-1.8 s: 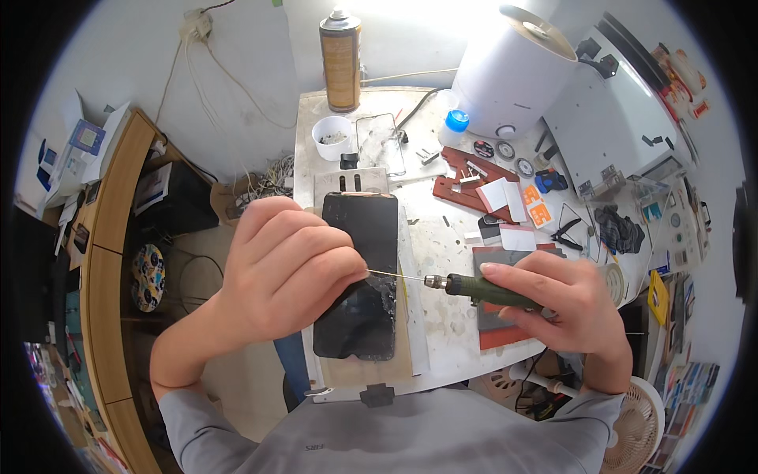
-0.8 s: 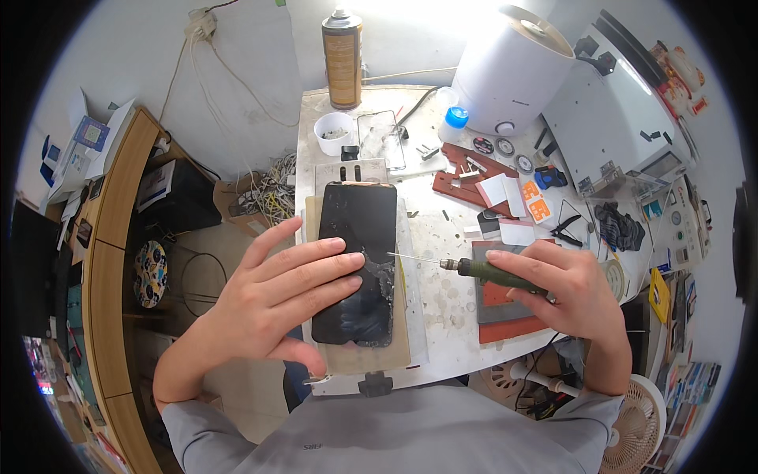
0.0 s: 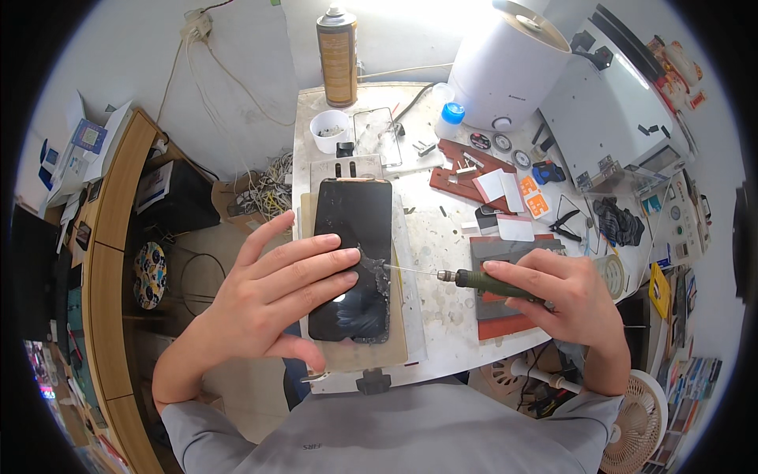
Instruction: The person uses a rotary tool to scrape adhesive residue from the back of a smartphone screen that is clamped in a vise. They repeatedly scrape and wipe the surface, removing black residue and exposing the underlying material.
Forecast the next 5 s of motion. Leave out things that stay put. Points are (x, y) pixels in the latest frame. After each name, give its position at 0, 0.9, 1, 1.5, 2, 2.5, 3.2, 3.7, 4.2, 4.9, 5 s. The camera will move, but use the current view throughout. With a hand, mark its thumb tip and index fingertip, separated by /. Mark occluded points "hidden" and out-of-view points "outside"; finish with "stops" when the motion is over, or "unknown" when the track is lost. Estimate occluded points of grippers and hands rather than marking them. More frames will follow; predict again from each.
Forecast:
green rotary tool: (490, 283) (492, 307) (493, 308) (493, 302) (487, 315) (511, 284) (495, 289) (493, 289) (494, 271) (486, 289) (487, 289)
right hand: (518, 304)/(490, 267) (516, 327)/(492, 293) (517, 328)/(492, 295) (516, 327)/(496, 287) (507, 342)/(485, 292) (526, 317)/(513, 266) (521, 307)/(494, 274) (518, 307)/(494, 270) (519, 298)/(496, 257) (516, 308)/(489, 274) (515, 310)/(488, 275)

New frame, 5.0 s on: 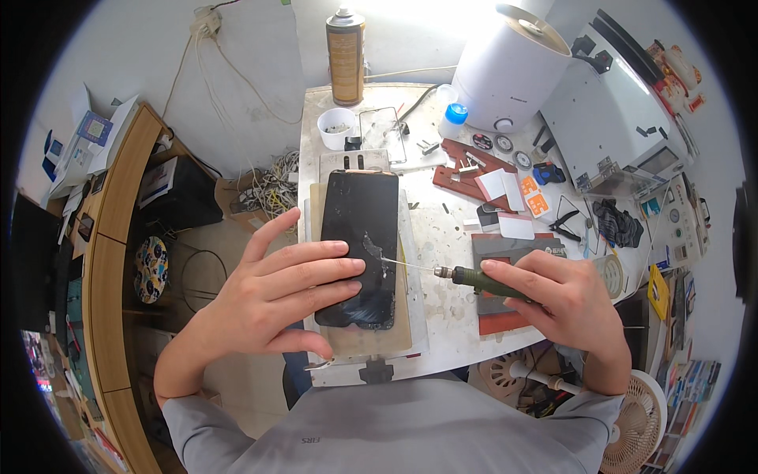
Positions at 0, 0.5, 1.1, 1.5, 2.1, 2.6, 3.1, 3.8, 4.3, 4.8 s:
green rotary tool: (488, 281) (487, 294) (485, 299) (501, 244) (487, 269) (485, 282) (492, 279) (479, 277) (482, 274) (496, 285)
left hand: (336, 370)/(344, 286) (335, 371)/(344, 286) (365, 282)/(369, 272) (297, 121)/(293, 121) (320, 264)/(335, 228) (328, 326)/(341, 268) (328, 326)/(341, 268) (331, 335)/(343, 268) (360, 287)/(351, 254) (294, 244)/(289, 237)
right hand: (516, 303)/(490, 266) (514, 315)/(489, 281) (506, 326)/(486, 279) (517, 283)/(503, 227) (512, 291)/(486, 249) (514, 302)/(485, 263) (517, 301)/(489, 262) (506, 300)/(477, 258) (508, 301)/(483, 255) (517, 313)/(496, 257)

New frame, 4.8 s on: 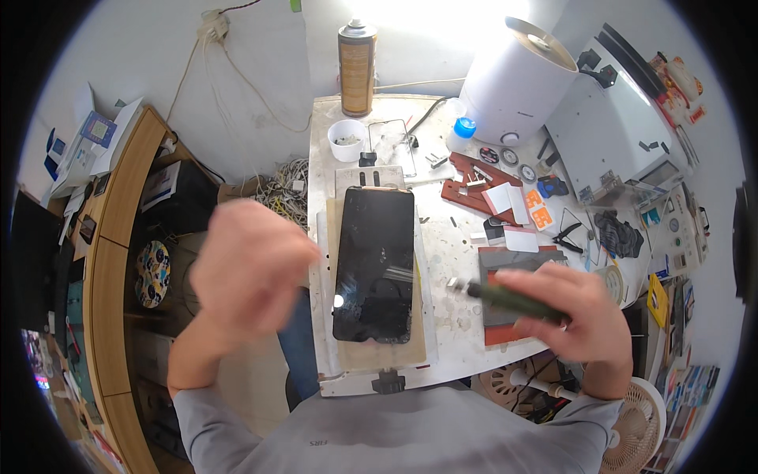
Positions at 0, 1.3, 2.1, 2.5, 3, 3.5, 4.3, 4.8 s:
green rotary tool: (505, 299) (484, 280) (476, 330) (511, 298) (500, 318) (501, 324) (502, 327) (499, 335)
left hand: (311, 261)/(307, 254) (348, 309)/(334, 300) (362, 321)/(354, 309) (348, 329)/(320, 309) (365, 351)/(335, 333) (364, 348)/(334, 333) stops
right hand: (523, 325)/(505, 273) (513, 306)/(487, 262) (498, 353)/(474, 313) (529, 324)/(512, 283) (518, 338)/(501, 301) (523, 345)/(503, 312) (521, 347)/(503, 315) (521, 352)/(502, 323)

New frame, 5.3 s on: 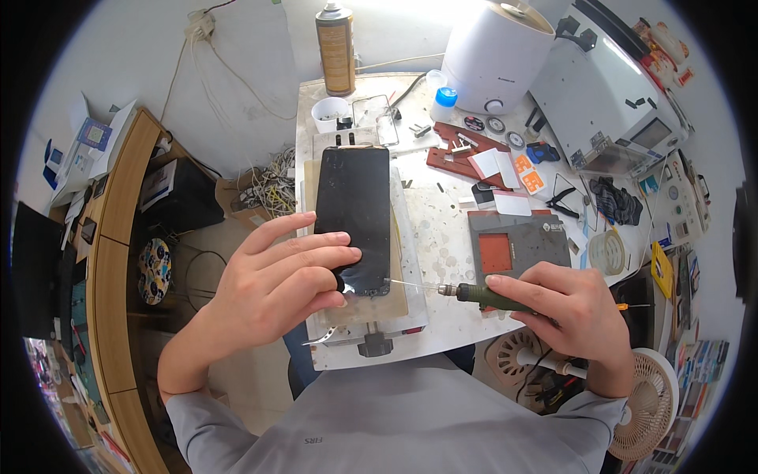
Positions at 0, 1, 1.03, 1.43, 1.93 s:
left hand: (345, 300)/(317, 292) (345, 299)/(318, 292) (345, 299)/(318, 292) (349, 293)/(333, 275) (380, 276)/(370, 265)

